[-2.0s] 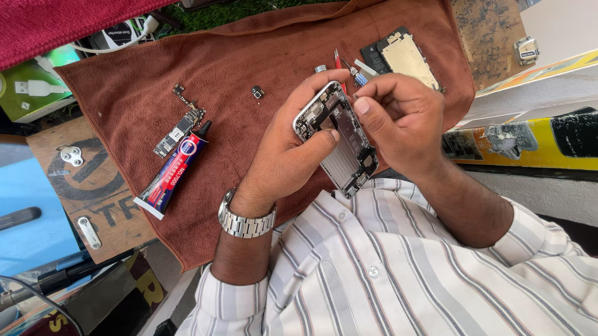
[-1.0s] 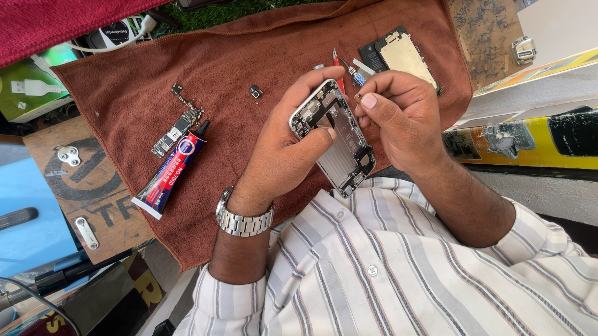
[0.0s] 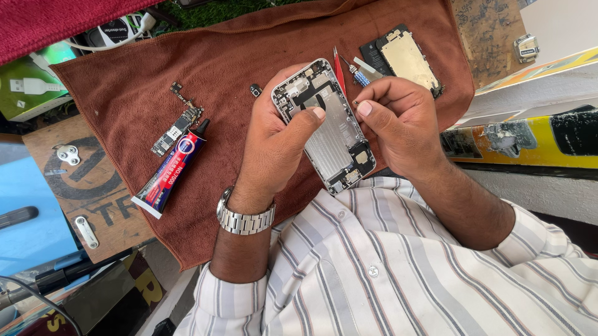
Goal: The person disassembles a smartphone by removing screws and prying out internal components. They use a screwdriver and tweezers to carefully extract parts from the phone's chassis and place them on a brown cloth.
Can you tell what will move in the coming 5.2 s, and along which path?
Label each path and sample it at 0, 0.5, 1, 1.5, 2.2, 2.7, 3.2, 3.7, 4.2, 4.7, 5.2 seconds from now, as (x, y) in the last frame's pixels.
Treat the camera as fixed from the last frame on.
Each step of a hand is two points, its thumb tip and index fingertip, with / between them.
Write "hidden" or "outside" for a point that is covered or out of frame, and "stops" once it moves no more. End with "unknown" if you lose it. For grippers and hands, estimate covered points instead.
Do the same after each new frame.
silver phone chassis: (324, 127) (325, 123) (326, 124) (328, 125) (335, 132) (327, 124) (309, 134) (296, 142) (289, 147) stops
tiny metal phone part: (355, 104) (350, 104) hidden hidden hidden hidden hidden (333, 102) (322, 114) hidden hidden
left hand: (318, 112)/(319, 73) (318, 110)/(315, 69) (318, 116)/(313, 72) (325, 115)/(321, 75) (333, 125)/(330, 63) (322, 116)/(318, 74) (312, 118)/(312, 102) (300, 132)/(288, 107) (321, 119)/(315, 114) (234, 104)/(227, 103) (216, 118)/(217, 107)
right hand: (367, 104)/(361, 103) (358, 109)/(357, 104) (358, 109)/(357, 106) (356, 108)/(357, 104) (353, 103)/(355, 101) (356, 97)/(356, 99) (355, 96)/(355, 96) (338, 105)/(340, 103) (326, 119)/(331, 115) (349, 97)/(336, 92) (323, 100)/(334, 89)

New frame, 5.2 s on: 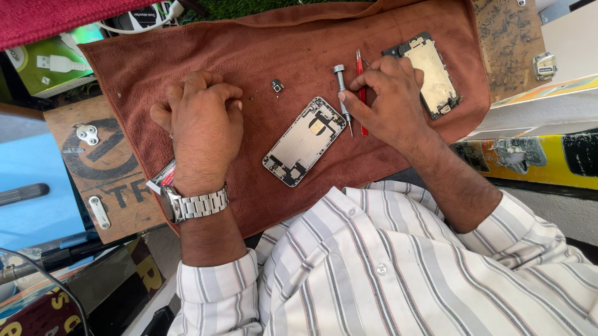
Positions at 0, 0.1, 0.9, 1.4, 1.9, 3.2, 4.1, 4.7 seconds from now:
silver phone chassis: (305, 142) (305, 142) (312, 127) (308, 133) (314, 130) (310, 131) (313, 119) (323, 135)
grey precision screwdriver: (344, 97) (344, 96) (382, 71) (373, 83) (369, 91) (356, 105) (393, 75) (388, 77)
left hand: (237, 108)/(239, 98) (235, 104)/(231, 91) (308, 147)/(298, 98) (301, 130)/(297, 107) (305, 131)/(323, 102) (310, 133)/(307, 104) (283, 116)/(275, 84) (291, 116)/(276, 89)
right hand: (343, 100)/(355, 90) (334, 101)/(351, 90) (369, 82)/(410, 41) (357, 99)/(400, 61) (356, 107)/(392, 66) (344, 117)/(369, 92) (387, 79)/(428, 51) (383, 81)/(419, 53)

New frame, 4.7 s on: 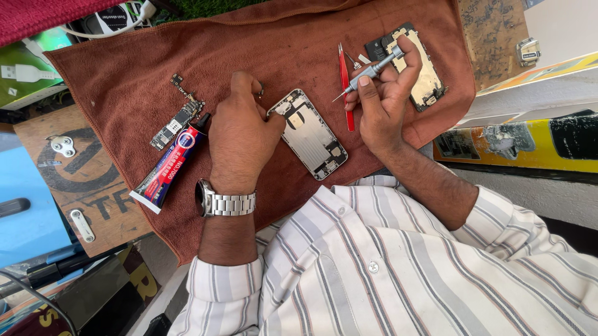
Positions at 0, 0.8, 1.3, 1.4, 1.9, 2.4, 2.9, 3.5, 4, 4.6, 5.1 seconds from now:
silver phone chassis: (307, 134) (285, 127) (287, 133) (287, 133) (287, 135) (286, 140) (285, 142) stops
grey precision screwdriver: (369, 73) (371, 74) (339, 81) (330, 75) (326, 83) (302, 92) (285, 95) (282, 99) (292, 93) (333, 76) (330, 95)
left hand: (275, 117)/(256, 89) (296, 147)/(267, 106) (295, 125)/(281, 106) (295, 126)/(283, 105) (283, 102)/(278, 105) (279, 106)/(274, 108) (283, 129)/(272, 110) (286, 141)/(276, 108) (291, 144)/(275, 127) (291, 142)/(279, 119) (295, 131)/(286, 120)
right hand: (366, 76)/(401, 46) (362, 79)/(399, 50) (329, 93)/(359, 56) (322, 90)/(351, 51) (318, 95)/(345, 58) (297, 105)/(317, 66) (272, 95)/(285, 81) (299, 105)/(278, 86) (305, 98)/(291, 78) (346, 78)/(354, 54) (342, 94)/(347, 69)

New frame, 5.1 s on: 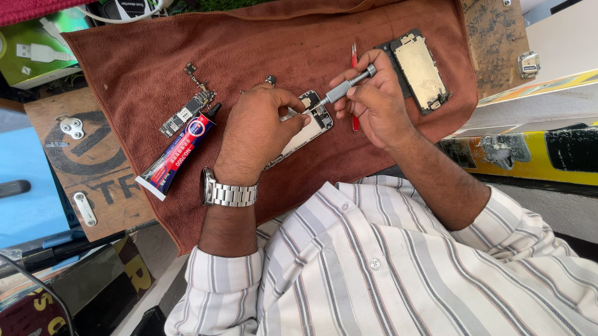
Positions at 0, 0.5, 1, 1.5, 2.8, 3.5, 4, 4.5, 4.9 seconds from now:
grey precision screwdriver: (343, 89) (356, 65) (346, 75) (329, 88) (318, 103) (345, 88) (358, 73) (349, 79) (345, 80)
left hand: (308, 120)/(300, 109) (255, 96)/(247, 91) (253, 109)/(249, 100) (250, 114)/(246, 102) (268, 133)/(261, 102) (299, 129)/(298, 114) (262, 110)/(254, 105) (252, 115)/(248, 108) (251, 109)/(246, 101)
right hand: (355, 88)/(362, 65) (351, 75)/(365, 40) (330, 89)/(375, 36) (317, 103)/(344, 50) (334, 113)/(320, 94) (361, 90)/(364, 66) (353, 71)/(373, 50) (342, 83)/(359, 63) (340, 85)/(354, 66)

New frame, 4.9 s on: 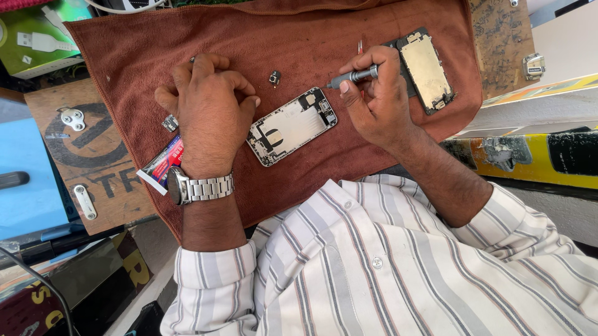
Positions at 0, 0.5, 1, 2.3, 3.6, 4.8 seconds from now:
silver phone chassis: (292, 127) (292, 127) (292, 127) (294, 128) (305, 126) (321, 125)
grey precision screwdriver: (350, 77) (348, 77) (336, 68) (336, 67) (364, 72) (372, 79)
left hand: (255, 105)/(250, 97) (247, 94)/(243, 97) (252, 110)/(243, 97) (274, 131)/(258, 98) (317, 104)/(319, 88) (325, 96)/(309, 82)
right hand: (345, 83)/(360, 63) (342, 81)/(354, 63) (319, 73)/(334, 62) (326, 73)/(335, 51) (355, 76)/(367, 55) (356, 87)/(388, 50)

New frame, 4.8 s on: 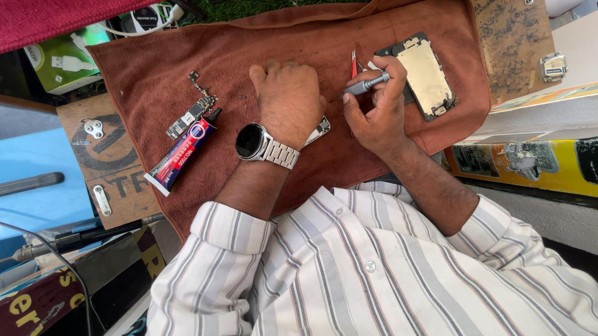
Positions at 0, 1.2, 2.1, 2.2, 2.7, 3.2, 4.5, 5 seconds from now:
silver phone chassis: (313, 133) (284, 133) (284, 133) (284, 133) (284, 133) (284, 133) (284, 133) (292, 129)
grey precision screwdriver: (363, 87) (363, 89) (340, 86) (341, 86) (341, 88) (334, 94) (334, 98) (325, 88)
left hand: (319, 104)/(303, 90) (311, 104)/(305, 93) (234, 104)/(233, 96) (235, 104)/(233, 96) (233, 99)/(230, 88) (227, 113)/(229, 98) (236, 110)/(245, 109) (303, 135)/(287, 99)
right hand: (349, 95)/(376, 59) (348, 95)/(376, 63) (328, 98)/(359, 56) (328, 98)/(358, 57) (329, 98)/(359, 60) (321, 106)/(345, 71) (328, 107)/(349, 80) (341, 99)/(325, 71)

